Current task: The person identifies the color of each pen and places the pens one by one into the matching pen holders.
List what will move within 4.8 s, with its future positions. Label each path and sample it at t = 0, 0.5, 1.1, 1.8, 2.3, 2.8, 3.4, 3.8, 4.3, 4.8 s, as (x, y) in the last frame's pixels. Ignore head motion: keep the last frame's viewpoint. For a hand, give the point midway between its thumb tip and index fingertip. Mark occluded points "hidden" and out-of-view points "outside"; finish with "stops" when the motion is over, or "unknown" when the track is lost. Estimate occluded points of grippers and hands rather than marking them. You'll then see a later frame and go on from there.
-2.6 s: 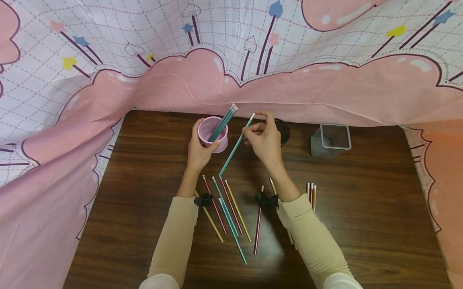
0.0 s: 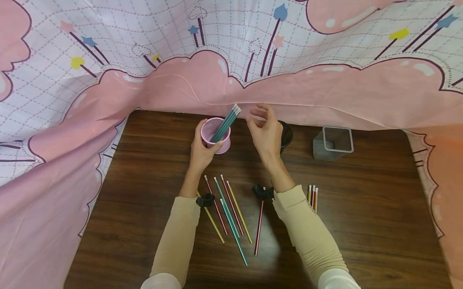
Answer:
teal pencil: (234, 232) (234, 232) (234, 232) (234, 232) (234, 232) (234, 232) (234, 232) (234, 232) (230, 229) (228, 223)
left hand: (218, 132) (218, 133) (212, 132) (200, 146) (199, 158) (198, 167) (210, 183) (219, 192) (224, 199) (222, 194)
right hand: (254, 111) (255, 118) (248, 127) (238, 128) (229, 129) (227, 128) (221, 129) stops

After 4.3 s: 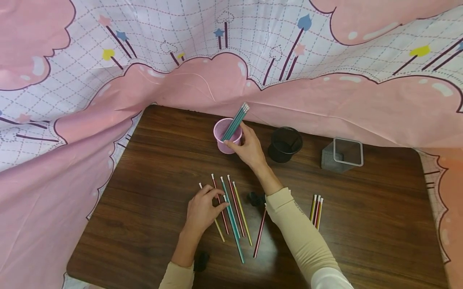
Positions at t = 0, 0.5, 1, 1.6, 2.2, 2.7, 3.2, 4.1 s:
teal pencil: (234, 230) (231, 223) (228, 221) (232, 223) (229, 224) (226, 225) (223, 213) (222, 194)
red pencil: (221, 206) (221, 206) (221, 206) (221, 206) (223, 212) (217, 225) (212, 210) (212, 210)
left hand: (230, 199) (229, 194) (227, 190) (226, 192) (230, 191) (229, 192) (228, 180) (218, 163)

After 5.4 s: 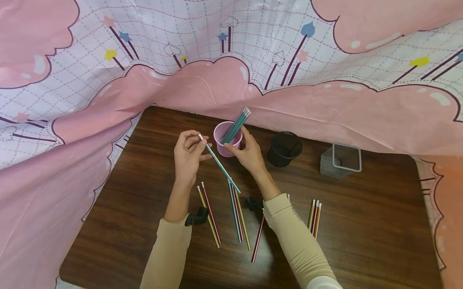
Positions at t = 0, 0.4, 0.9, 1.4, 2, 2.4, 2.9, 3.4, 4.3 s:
teal pencil: (219, 164) (219, 154) (220, 142) (214, 128) (205, 116) (203, 110) (205, 111) (217, 124) (217, 124)
left hand: (206, 137) (204, 129) (204, 117) (195, 106) (186, 96) (185, 90) (190, 91) (199, 95) (199, 104)

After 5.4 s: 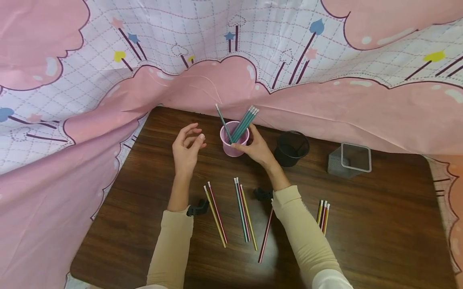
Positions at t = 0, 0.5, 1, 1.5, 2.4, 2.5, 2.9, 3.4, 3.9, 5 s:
left hand: (204, 130) (200, 133) (206, 143) (212, 155) (223, 168) (225, 169) (232, 173) (240, 182) (242, 186) (238, 185)

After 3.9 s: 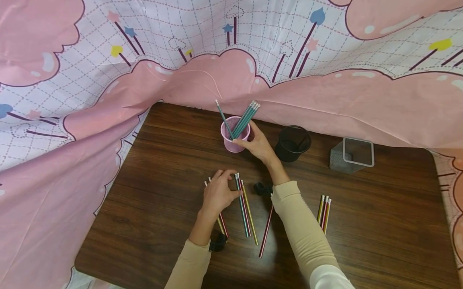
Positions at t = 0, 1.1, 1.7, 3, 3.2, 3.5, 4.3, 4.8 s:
teal pencil: (242, 206) (237, 206) (236, 205) (228, 174) (225, 166) (221, 159) (210, 140) (204, 128)
left hand: (243, 182) (239, 181) (239, 181) (225, 152) (221, 144) (215, 137) (200, 121) (193, 111)

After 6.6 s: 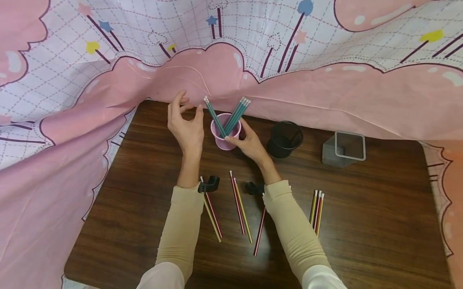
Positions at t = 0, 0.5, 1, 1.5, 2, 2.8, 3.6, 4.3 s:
left hand: (197, 100) (199, 101) (207, 108) (206, 119) (202, 127) (196, 142) (195, 165) (202, 181)
right hand: (232, 127) (237, 128) (245, 133) (255, 130) (268, 129) (285, 129) (290, 133) (289, 134)

